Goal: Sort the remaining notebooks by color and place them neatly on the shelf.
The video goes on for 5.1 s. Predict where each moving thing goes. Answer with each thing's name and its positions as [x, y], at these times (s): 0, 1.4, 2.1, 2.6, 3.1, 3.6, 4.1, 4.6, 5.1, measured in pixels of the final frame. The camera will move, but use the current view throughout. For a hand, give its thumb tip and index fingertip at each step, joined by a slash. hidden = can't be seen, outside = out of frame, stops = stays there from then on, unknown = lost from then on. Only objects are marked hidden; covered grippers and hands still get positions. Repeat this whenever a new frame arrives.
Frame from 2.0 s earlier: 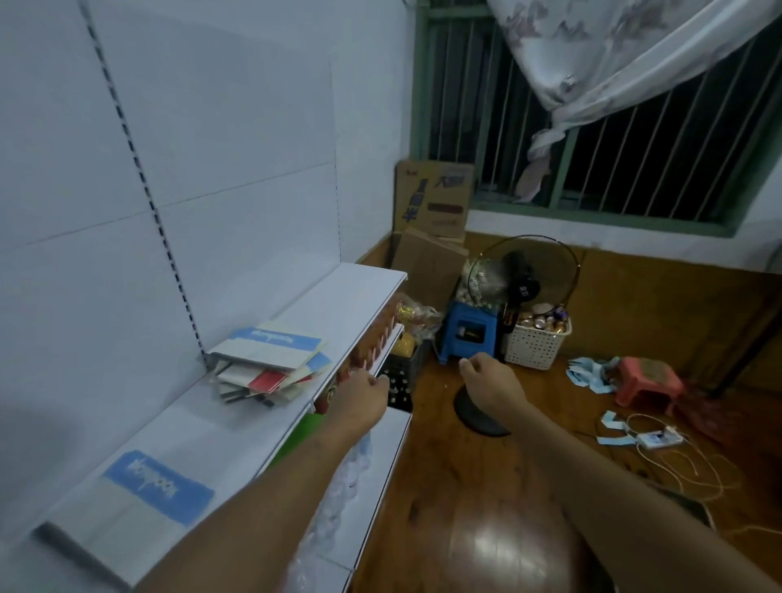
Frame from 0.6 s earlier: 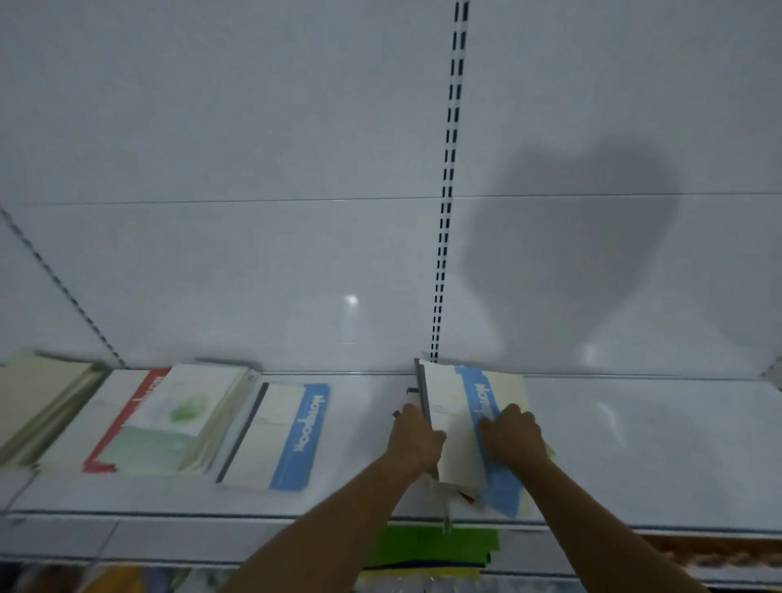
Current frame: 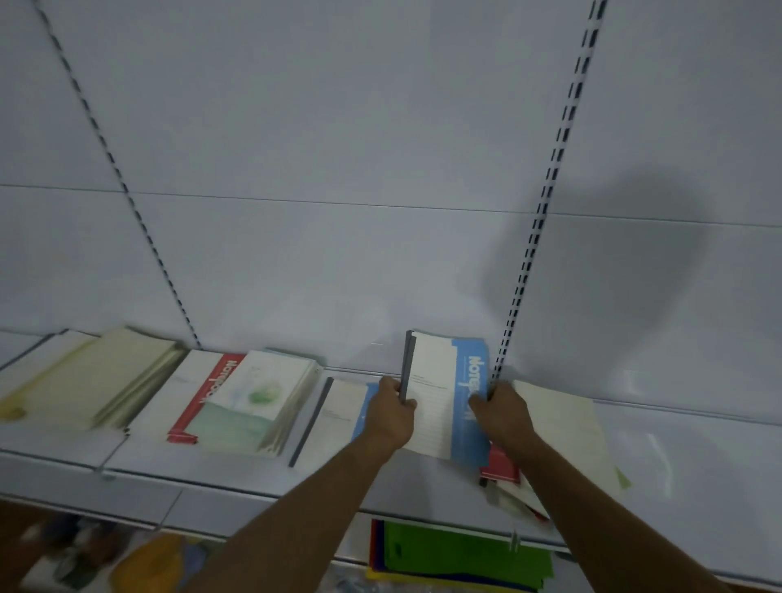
white notebook with blue stripe: [445, 397] [345, 422] stops
plain cream notebook: [565, 440] [542, 437] [558, 439] [567, 436] [500, 421] outside outside outside outside
left hand: [407, 399]/[401, 390] [501, 433]/[489, 426] [543, 469]/[525, 458] [554, 470]/[530, 448] [477, 467]/[456, 447] outside unknown
right hand: [471, 394]/[478, 403] [560, 426]/[581, 424] [568, 467]/[615, 448] [571, 471]/[614, 455] [532, 407]/[535, 417] outside/[27, 540] outside outside outside

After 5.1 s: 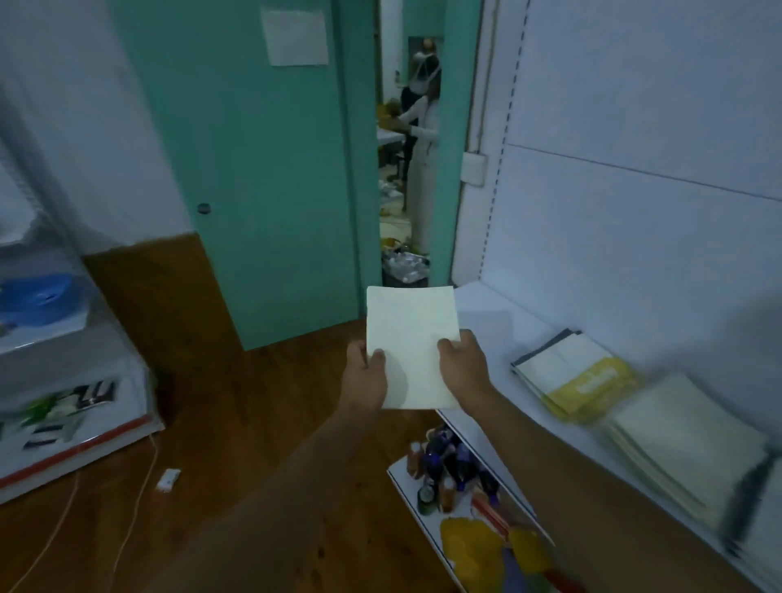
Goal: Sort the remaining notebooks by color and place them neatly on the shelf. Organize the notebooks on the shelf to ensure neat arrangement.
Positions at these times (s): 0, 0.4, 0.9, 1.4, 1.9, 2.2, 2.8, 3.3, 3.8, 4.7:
plain cream notebook: [413, 346] [585, 373] [693, 436] [676, 441] [675, 436] [668, 428] stops
left hand: [377, 349]/[371, 345] [543, 357]/[546, 347] [654, 409]/[654, 397] [651, 423]/[654, 386] [645, 421]/[646, 388] [772, 436]/[754, 401] unknown
right hand: [445, 340]/[449, 335] [617, 381]/[628, 379] [735, 463]/[766, 463] [724, 457]/[737, 451] [700, 462]/[727, 456] outside unknown

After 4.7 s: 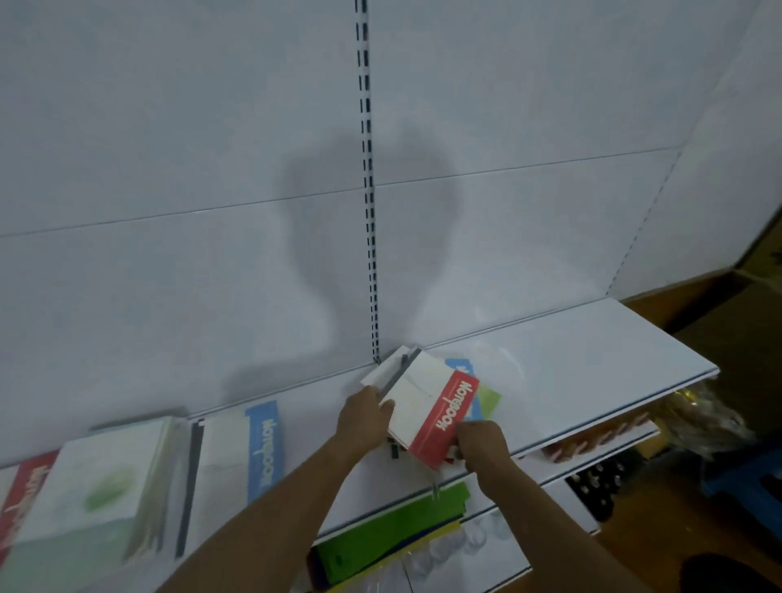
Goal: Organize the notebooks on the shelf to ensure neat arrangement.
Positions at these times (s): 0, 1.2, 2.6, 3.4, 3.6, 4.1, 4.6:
white notebook with red stripe: [428, 406] outside outside outside outside outside outside
left hand: [390, 398]/[380, 396] outside outside outside outside outside outside
right hand: [461, 435]/[455, 442] outside outside outside outside/[4, 538] outside/[21, 529] outside/[8, 481]

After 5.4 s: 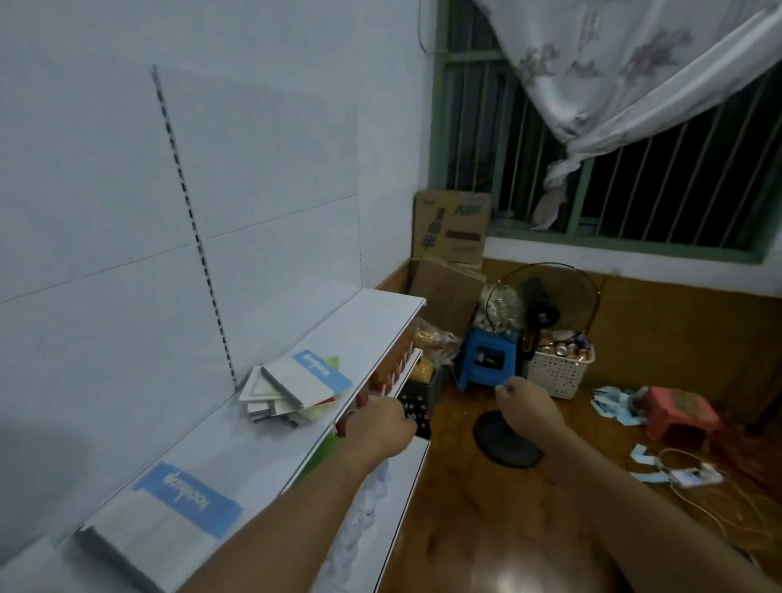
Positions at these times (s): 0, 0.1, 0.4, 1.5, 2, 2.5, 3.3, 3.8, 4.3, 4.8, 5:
white notebook with blue stripe: [307, 378] [307, 378] [307, 378] [315, 379] [265, 395] [183, 504] [175, 517] stops
green illustrated notebook: [332, 364] [332, 364] [332, 364] [332, 364] [332, 364] [332, 364] [300, 377] [306, 377] [252, 395] outside hidden
left hand: [410, 420]/[397, 430] [424, 412]/[411, 422] [415, 384]/[405, 391] [311, 388]/[299, 394] [260, 412]/[245, 415] [165, 532]/[138, 548] [292, 386]/[291, 396] [320, 365]/[313, 372] [264, 399]/[264, 398] outside unknown
right hand: [499, 384]/[502, 400] [510, 379]/[512, 395] [492, 360]/[495, 373] [339, 365]/[341, 364] [293, 374]/[290, 369] [216, 471]/[214, 469] [318, 360]/[316, 355] [324, 367]/[327, 354] [280, 375]/[282, 382] outside unknown

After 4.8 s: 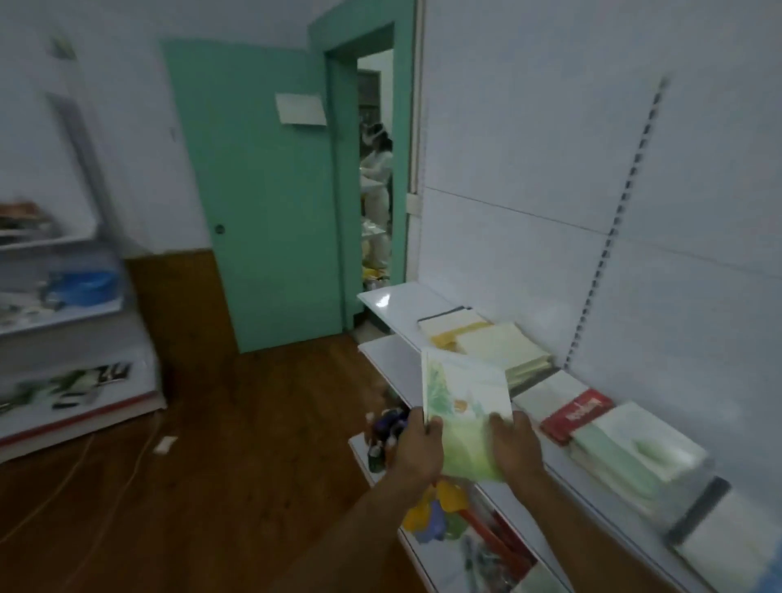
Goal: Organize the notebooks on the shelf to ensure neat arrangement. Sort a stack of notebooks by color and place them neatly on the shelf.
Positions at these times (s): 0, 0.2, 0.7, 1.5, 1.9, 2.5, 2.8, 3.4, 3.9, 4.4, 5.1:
green illustrated notebook: [467, 413] [391, 394] [368, 346] [600, 405] [630, 449] [625, 444] [634, 445] stops
left hand: [437, 415]/[436, 420] [356, 400]/[357, 404] [339, 342]/[342, 349] [553, 376]/[558, 364] [596, 415]/[596, 402] [594, 417]/[603, 403] [681, 431]/[684, 429] outside unknown
right hand: [493, 417]/[501, 419] [410, 391]/[421, 394] [385, 337]/[394, 340] [609, 394]/[624, 397] [642, 439]/[670, 456] [644, 440]/[660, 440] [759, 479]/[779, 494] unknown

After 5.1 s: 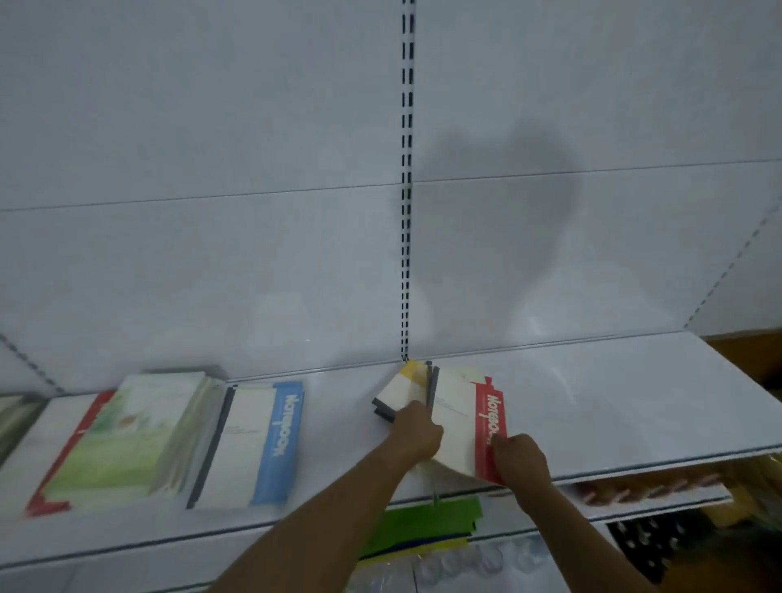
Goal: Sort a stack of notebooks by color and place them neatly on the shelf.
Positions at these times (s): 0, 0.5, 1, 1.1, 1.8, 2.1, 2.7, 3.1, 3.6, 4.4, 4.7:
white notepad with red stripe: [466, 422] [294, 416] outside outside outside outside outside outside outside hidden hidden
left hand: [438, 426]/[429, 422] [245, 453]/[247, 441] outside unknown
right hand: [498, 438]/[501, 455] [321, 407]/[327, 408] outside outside outside outside [17, 425]/[40, 425] [17, 457]/[53, 429] [86, 410]/[111, 419] outside outside

